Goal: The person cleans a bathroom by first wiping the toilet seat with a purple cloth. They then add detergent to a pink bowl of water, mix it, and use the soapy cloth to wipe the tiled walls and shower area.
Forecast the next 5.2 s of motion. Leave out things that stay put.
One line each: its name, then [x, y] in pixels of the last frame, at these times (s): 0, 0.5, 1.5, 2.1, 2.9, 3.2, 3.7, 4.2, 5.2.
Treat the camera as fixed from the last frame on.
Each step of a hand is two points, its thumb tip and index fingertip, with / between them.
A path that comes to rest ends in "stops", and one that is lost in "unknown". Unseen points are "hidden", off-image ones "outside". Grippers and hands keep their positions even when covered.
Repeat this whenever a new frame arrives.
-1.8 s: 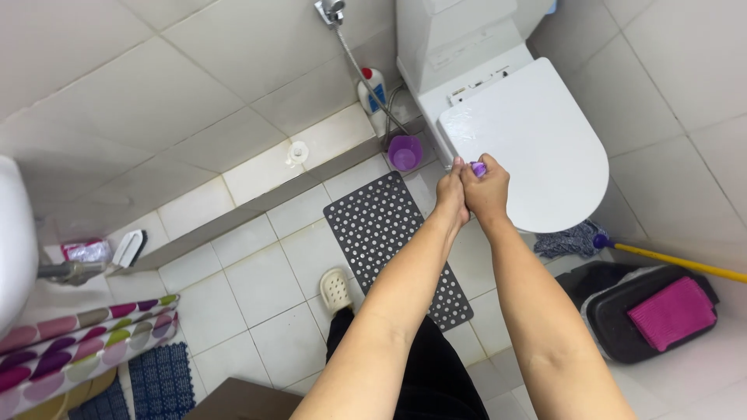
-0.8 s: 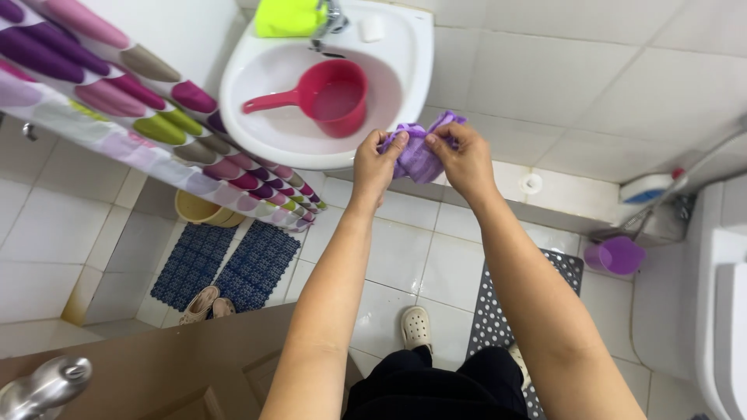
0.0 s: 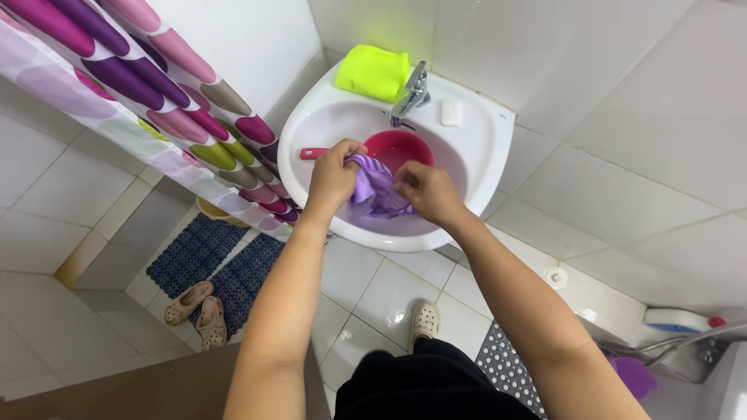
purple striped cloth: [376, 188] [391, 178] [390, 172] [404, 137] [381, 135] [391, 148] [413, 151] [392, 156] [351, 186]
left hand: [357, 159]/[359, 148] [382, 157]/[390, 133] [382, 166]/[379, 150] [404, 148]/[400, 123] [391, 170]/[401, 149] [404, 173]/[412, 152] [421, 165]/[421, 163] [385, 167]/[401, 146] [338, 198]/[343, 191]
right hand: [400, 181]/[402, 176] [403, 157]/[407, 146] [391, 190]/[391, 170] [420, 122]/[402, 124] [369, 137]/[370, 125] [396, 101]/[389, 119] [433, 102]/[422, 122] [427, 143]/[431, 148] [371, 198]/[377, 190]

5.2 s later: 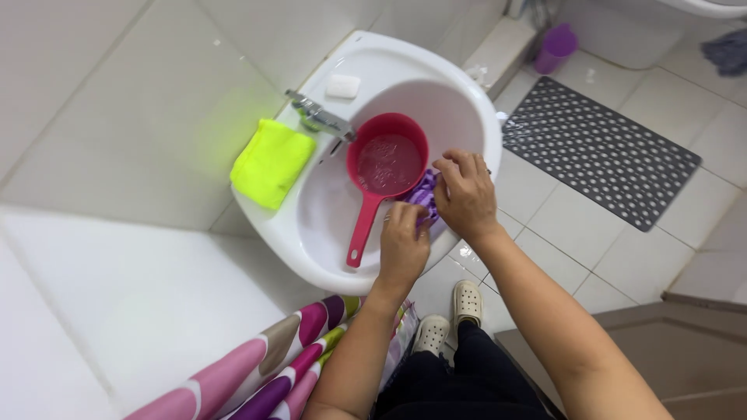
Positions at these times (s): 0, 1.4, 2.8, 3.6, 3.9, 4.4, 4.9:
purple striped cloth: [426, 196] [437, 249] [437, 249] hidden hidden hidden hidden
brown door with silver knob: [659, 362] outside outside outside stops
left hand: [425, 224]/[421, 214] outside outside/[611, 406] outside outside outside unknown
right hand: [442, 177]/[437, 164] outside outside outside outside outside unknown

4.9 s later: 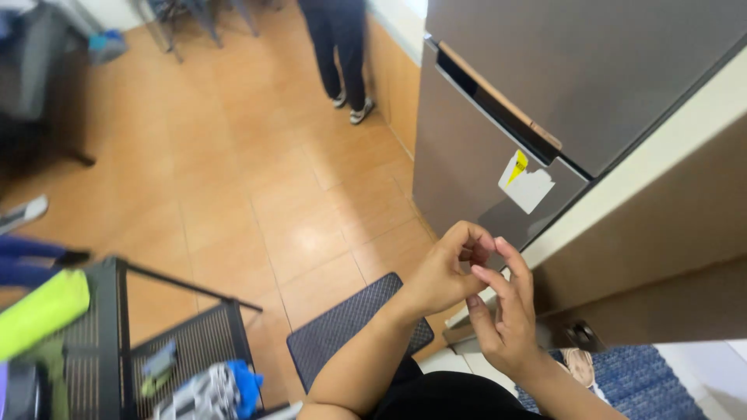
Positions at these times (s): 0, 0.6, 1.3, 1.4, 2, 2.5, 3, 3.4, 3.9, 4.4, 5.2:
left hand: [488, 274]/[488, 247] [441, 211]/[451, 193] [447, 220]/[484, 199] [438, 219]/[472, 195] [374, 191]/[371, 182] [391, 172]/[406, 136] [470, 133]/[488, 117] [467, 122]/[459, 112] [407, 189]/[431, 196] [378, 163]/[395, 166] [462, 28]/[479, 25]
right hand: [472, 298]/[476, 269] [432, 236]/[442, 210] [461, 226]/[462, 215] [451, 222]/[452, 211] [400, 198]/[399, 191] [402, 173]/[412, 141] [467, 151]/[485, 127] [465, 118]/[485, 106] [435, 209]/[428, 185] [382, 223]/[404, 226] [401, 21]/[417, 11]

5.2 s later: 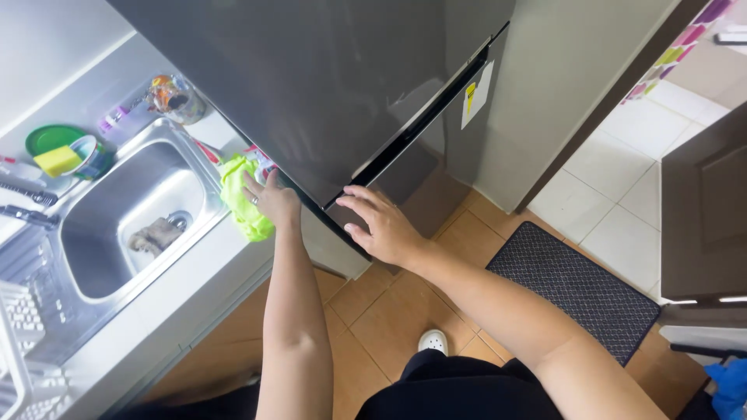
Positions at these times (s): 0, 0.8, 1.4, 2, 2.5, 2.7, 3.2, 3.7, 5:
brown door with silver knob: [710, 210] [710, 210] [710, 210] [710, 210] [710, 210] [710, 210] [710, 210] [710, 210] outside
pink Surf detergent packet: [261, 162] [376, 208] [680, 117] outside outside outside outside outside outside
left hand: [278, 193]/[276, 172] [386, 233]/[378, 208] [682, 119]/[653, 111] outside outside outside outside outside outside
right hand: [348, 228]/[340, 201] [384, 183]/[364, 177] [708, 107]/[707, 105] outside outside outside outside outside outside

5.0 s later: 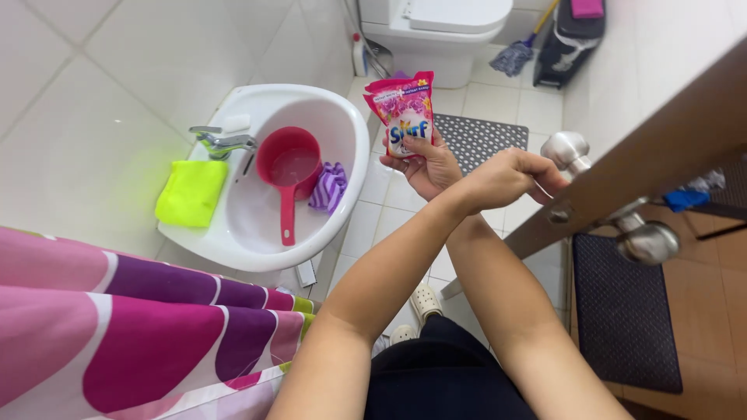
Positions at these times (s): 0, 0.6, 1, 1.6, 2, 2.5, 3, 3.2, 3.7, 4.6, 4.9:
brown door with silver knob: [642, 175] [643, 277] [583, 223] hidden hidden hidden hidden hidden hidden hidden hidden
pink Surf detergent packet: [404, 115] [399, 110] [307, 123] [285, 120] [274, 128] [268, 134] [268, 138] [270, 140] [265, 139] stops
left hand: [535, 189]/[564, 188] [563, 176]/[594, 154] [255, 123]/[255, 110] [278, 134]/[272, 134] [278, 136]/[268, 134] [267, 148]/[262, 144] [276, 143]/[267, 140] [275, 146]/[265, 142] [267, 151]/[259, 145] [269, 140]/[254, 135] [263, 143]/[248, 132]
right hand: [407, 138]/[408, 117] [421, 117]/[412, 108] [313, 116]/[316, 101] [290, 119]/[285, 103] [289, 131]/[276, 120] [278, 134]/[269, 122] [281, 135]/[270, 121] [283, 134]/[275, 121] [268, 125]/[267, 116] [272, 138]/[264, 125] [270, 135]/[265, 124]

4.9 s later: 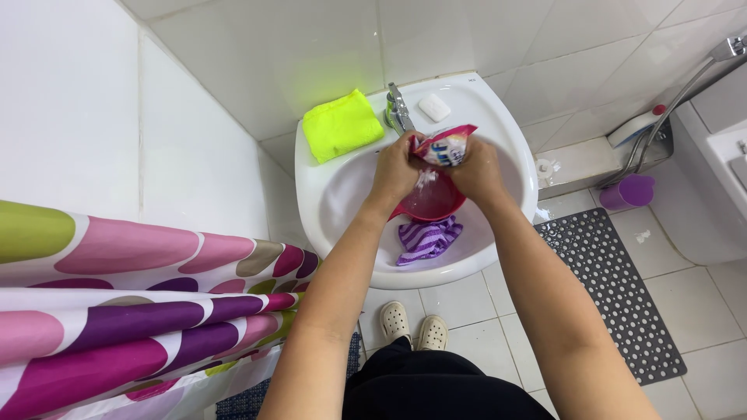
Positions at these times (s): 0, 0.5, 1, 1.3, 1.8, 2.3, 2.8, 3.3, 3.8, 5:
purple striped cloth: [428, 239] [428, 239] [428, 239] [428, 239] [428, 239] [428, 239] [428, 239] [447, 236] [439, 234] [414, 197]
pink Surf detergent packet: [442, 147] [461, 142] [454, 154] [472, 153] [452, 70] [423, 57] [409, 73] stops
left hand: [426, 160]/[426, 141] [426, 151]/[425, 141] [423, 151]/[424, 141] [440, 144]/[437, 138] [446, 35]/[446, 33] [418, 26]/[418, 24] [393, 65]/[389, 52] [442, 233]/[435, 236] [422, 239]/[424, 230] [400, 209]/[398, 203]
right hand: [437, 162]/[445, 149] [439, 161]/[447, 146] [442, 163]/[454, 150] [447, 167]/[455, 152] [422, 215]/[406, 190] [424, 189]/[416, 192] [420, 208]/[417, 208] [424, 204]/[422, 202] [414, 180]/[422, 182] [419, 205]/[396, 202]

